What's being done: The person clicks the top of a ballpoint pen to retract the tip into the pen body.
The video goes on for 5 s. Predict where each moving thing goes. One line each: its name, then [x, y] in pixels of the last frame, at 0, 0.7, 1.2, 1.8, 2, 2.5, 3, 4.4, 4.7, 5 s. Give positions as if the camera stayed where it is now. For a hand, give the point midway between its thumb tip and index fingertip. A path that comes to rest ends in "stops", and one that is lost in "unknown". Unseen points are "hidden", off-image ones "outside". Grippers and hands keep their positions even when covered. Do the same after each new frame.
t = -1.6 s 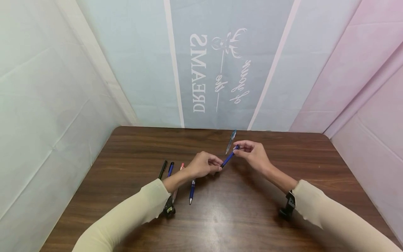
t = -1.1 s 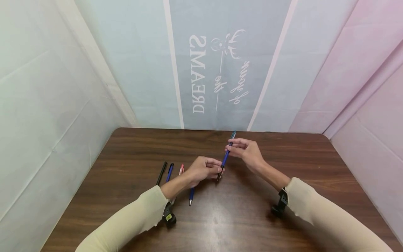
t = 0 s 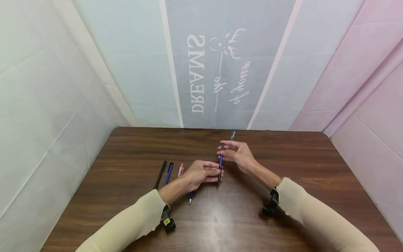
blue pen with black grip: [221, 163] [219, 164] [220, 165] [218, 165] [217, 166] [216, 169] [212, 174] [210, 184] stops
left hand: [224, 171] [222, 173] [223, 173] [222, 172] [221, 174] [218, 177] [215, 182] [211, 193] [212, 195] [213, 196]
right hand: [223, 147] [221, 149] [222, 149] [220, 150] [219, 151] [218, 154] [214, 159] [212, 170] [212, 171] [212, 173]

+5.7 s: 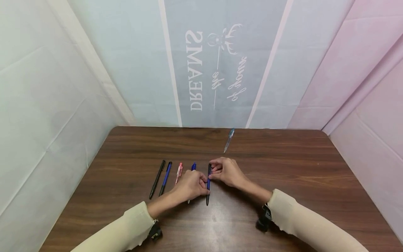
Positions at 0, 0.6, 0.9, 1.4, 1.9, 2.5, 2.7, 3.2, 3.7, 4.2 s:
left hand: [211, 191] [210, 177] [210, 167] [211, 155] [214, 150] [221, 144] [222, 141] [224, 140] [226, 142] [229, 143]
right hand: [212, 171] [219, 161] [224, 155] [233, 146] [239, 140] [240, 134] [239, 133] [238, 131] [236, 131] [235, 131]

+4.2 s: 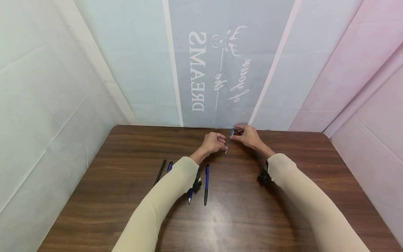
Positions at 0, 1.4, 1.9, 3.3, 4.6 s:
clear pen with light blue top: [230, 141] [228, 140] [227, 141] [228, 145] [229, 151]
left hand: [230, 144] [231, 147] [232, 148] [235, 150] [235, 156]

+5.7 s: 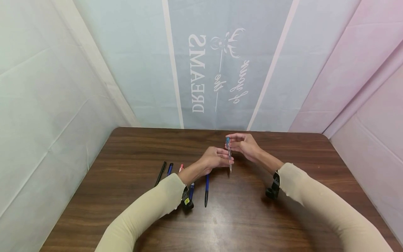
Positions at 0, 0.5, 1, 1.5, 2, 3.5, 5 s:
clear pen with light blue top: [229, 154] [230, 155] [228, 157] [227, 161] [227, 164] [224, 180] [223, 183]
left hand: [235, 159] [235, 161] [233, 164] [232, 168] [231, 173] [228, 190] [227, 191]
right hand: [232, 140] [232, 142] [231, 144] [230, 147] [229, 152] [227, 166] [226, 170]

